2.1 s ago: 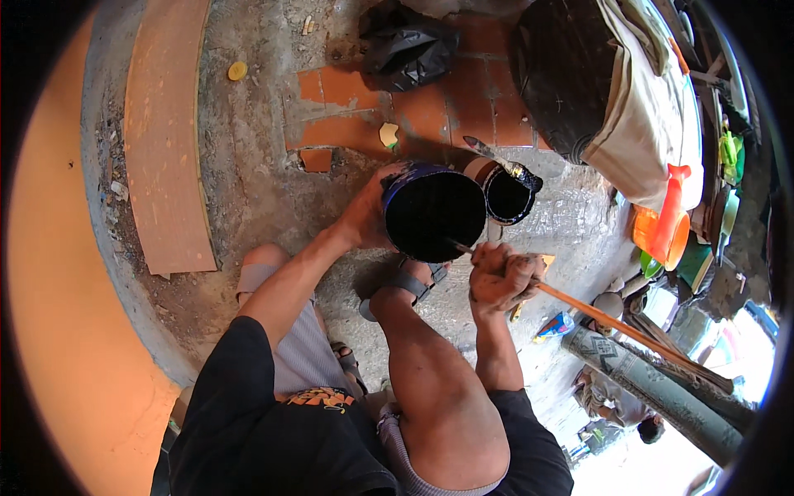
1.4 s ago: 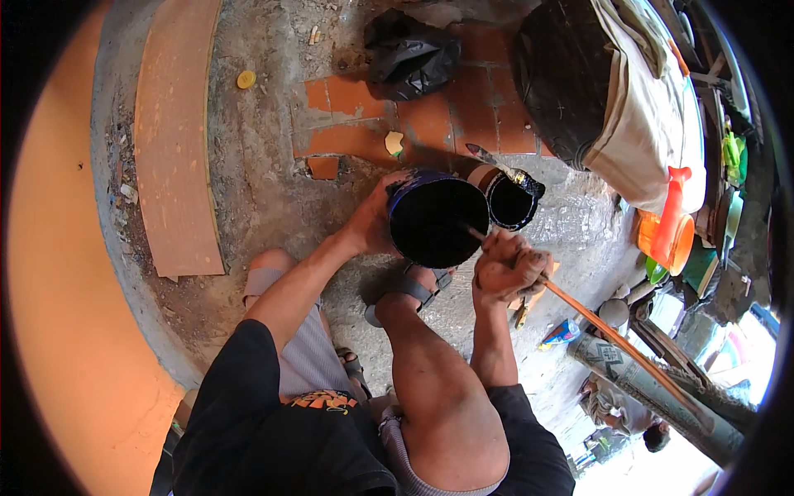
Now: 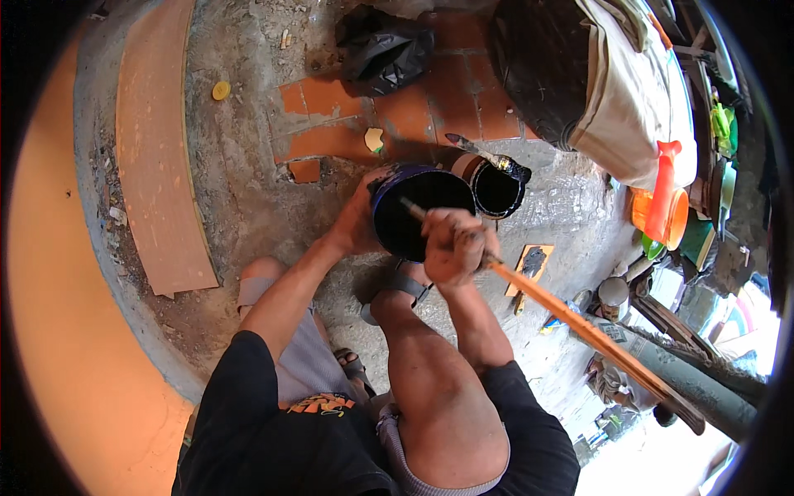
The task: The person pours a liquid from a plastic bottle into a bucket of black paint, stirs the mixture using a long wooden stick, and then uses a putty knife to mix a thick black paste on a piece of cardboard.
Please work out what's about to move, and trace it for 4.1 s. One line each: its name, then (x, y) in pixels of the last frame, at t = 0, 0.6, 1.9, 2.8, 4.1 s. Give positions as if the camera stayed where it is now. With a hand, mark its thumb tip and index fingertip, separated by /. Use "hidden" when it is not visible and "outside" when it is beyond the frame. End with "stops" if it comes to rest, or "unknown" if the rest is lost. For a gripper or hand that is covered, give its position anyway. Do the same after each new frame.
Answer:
long wooden stick: (561, 311) (574, 308) (572, 328) (562, 310) (606, 272)
right hand: (469, 232)/(461, 244) (515, 242)/(495, 253) (500, 266)/(485, 276) (478, 240)/(464, 250) (503, 212)/(489, 237)

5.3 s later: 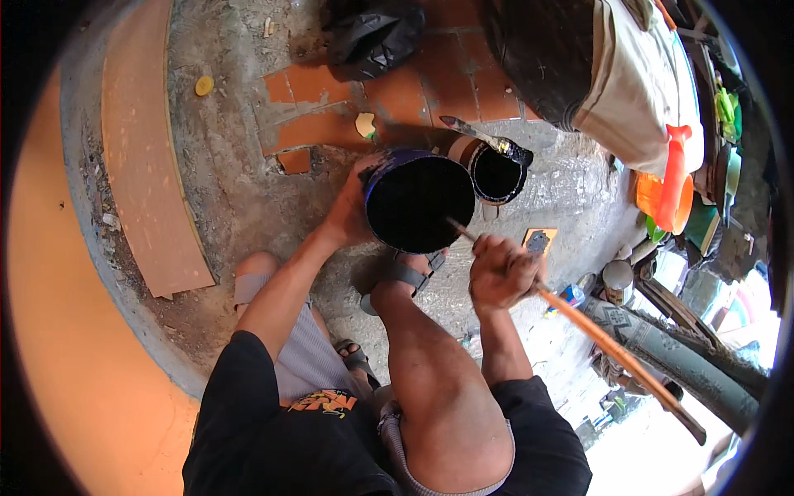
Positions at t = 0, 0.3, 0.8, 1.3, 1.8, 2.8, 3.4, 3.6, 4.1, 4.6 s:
long wooden stick: (583, 324) (552, 315) (579, 281) (576, 296) (533, 326) (575, 319) (594, 269) (583, 251) (581, 284) (563, 306)
right hand: (518, 253)/(502, 260) (479, 243)/(462, 259) (522, 210)/(501, 221) (497, 216)/(483, 224) (467, 248)/(457, 263) (510, 248)/(491, 265) (485, 212)/(480, 232) (515, 200)/(491, 211) (531, 225)/(509, 235) (514, 251)/(494, 259)

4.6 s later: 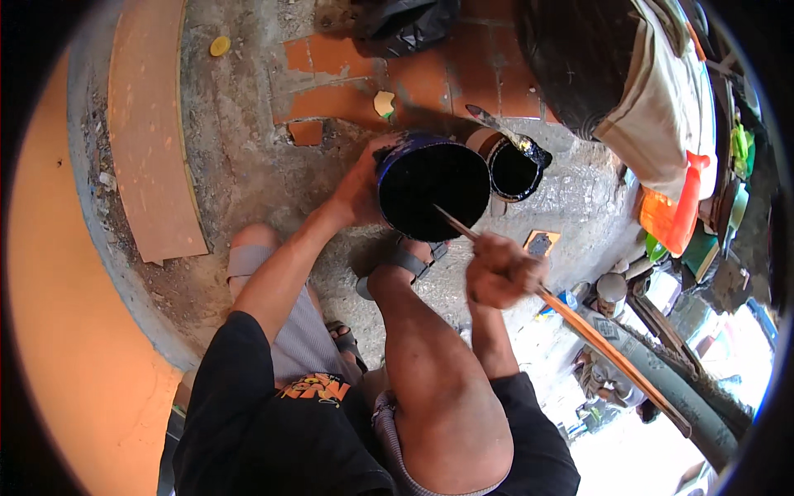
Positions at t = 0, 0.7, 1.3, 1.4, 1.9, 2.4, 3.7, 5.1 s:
blue paint bucket: (432, 187) (433, 186) (441, 195) (444, 198) (444, 199) (436, 195) stops
long wooden stick: (571, 316) (568, 319) (587, 320) (585, 344) (587, 332) (561, 322) (579, 317) (590, 299)
left hand: (411, 214)/(401, 136) (406, 209)/(398, 135) (411, 229)/(403, 146) (412, 228)/(405, 147) (409, 229)/(403, 149) (406, 224)/(397, 147) (402, 224)/(395, 149) (408, 231)/(393, 147)
right hand: (531, 254)/(508, 258) (514, 246)/(488, 251) (532, 241)/(509, 246) (524, 248)/(510, 256) (546, 252)/(519, 257) (515, 252)/(492, 254) (522, 251)/(498, 261) (549, 238)/(525, 243)

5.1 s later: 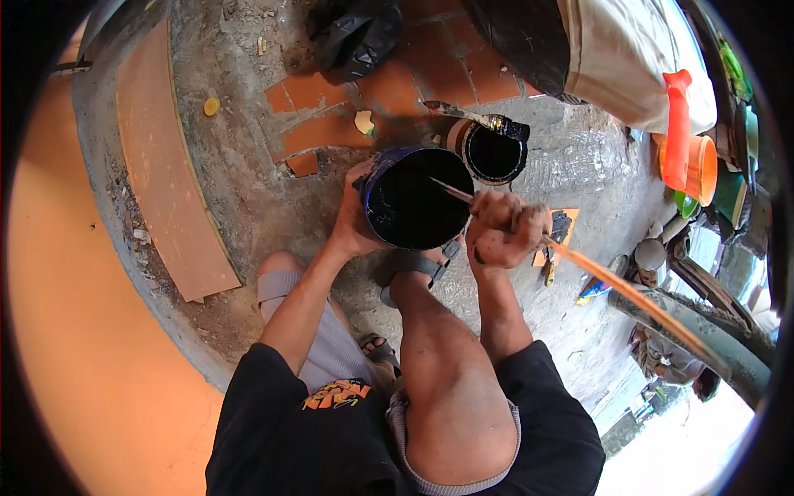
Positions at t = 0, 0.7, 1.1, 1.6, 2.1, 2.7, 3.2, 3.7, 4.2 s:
blue paint bucket: (417, 198) (416, 196) (415, 194) (406, 196) (407, 194) (396, 190) stops
long wooden stick: (591, 267) (588, 292) (584, 282) (593, 256) (575, 275) (575, 202) (600, 181) stops
left hand: (409, 236)/(374, 162) (410, 236)/(370, 161) (409, 234)/(373, 158) (403, 231)/(364, 160) (407, 227)/(365, 162) (386, 224)/(346, 167) (406, 119)/(407, 85) (435, 107)/(417, 98) (408, 132)/(382, 126)
right hand: (526, 210)/(509, 222) (525, 214)/(505, 226) (504, 204)/(490, 218) (517, 194)/(504, 209) (494, 215)/(485, 231) (531, 200)/(528, 180) (545, 255)/(539, 245) (545, 269)/(540, 263) (551, 271)/(549, 266)

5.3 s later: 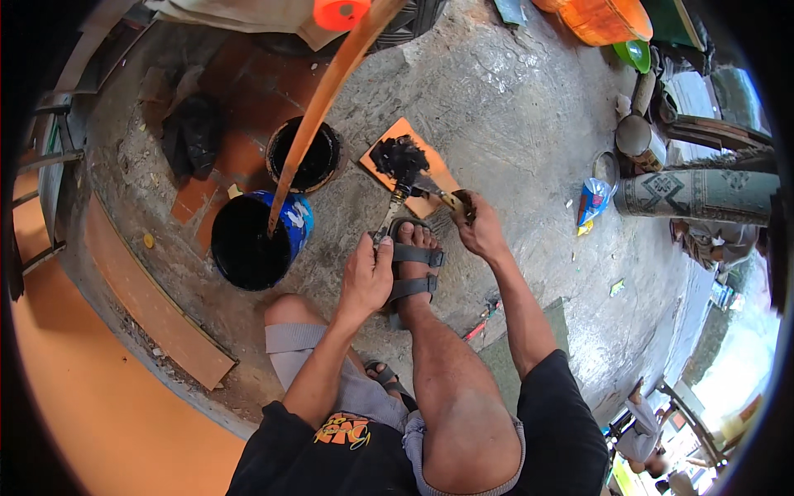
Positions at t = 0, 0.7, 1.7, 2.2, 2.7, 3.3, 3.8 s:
putty knife: (443, 196) (441, 209) (420, 177) (423, 186) (425, 200) (413, 189) (410, 172)
left hand: (387, 236)/(382, 242) (399, 218)/(397, 226) (405, 222)/(404, 229) (396, 227)/(394, 230) (404, 218)/(398, 224) (412, 224)/(399, 227) (414, 228)/(402, 230)
right hand: (459, 212)/(461, 194) (452, 233)/(455, 214) (416, 207)/(421, 188) (419, 221)/(434, 192) (433, 231)/(441, 208) (410, 216)/(418, 198) (408, 203)/(414, 185)

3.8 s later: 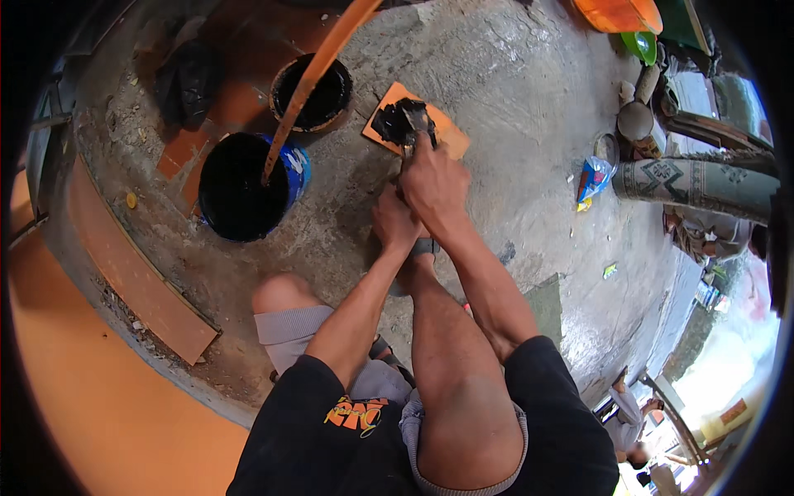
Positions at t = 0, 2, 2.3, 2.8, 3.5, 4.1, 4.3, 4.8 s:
paintbrush: (407, 154) (410, 164) (404, 165) (399, 171) (392, 174) (387, 146) (388, 145) (374, 137)
putty knife: (419, 128) (453, 157) (438, 173) (433, 159) (453, 163) (374, 114) (376, 105) (380, 102)
orange cardboard piece with black paste: (414, 125) (407, 134) (408, 129) (389, 132) stops
left hand: (418, 188)/(404, 190) (405, 182)/(404, 195) (405, 180)/(397, 175) (396, 194)/(385, 178) (391, 201)/(375, 188) (381, 170)/(368, 156) (384, 161)/(372, 144) (371, 154)/(347, 120)
right hand: (416, 159)/(423, 142) (455, 183)/(462, 159) (447, 202)/(452, 181) (440, 183)/(443, 167) (460, 184)/(467, 170) (421, 140)/(400, 116) (415, 125)/(384, 104) (414, 126)/(390, 102)

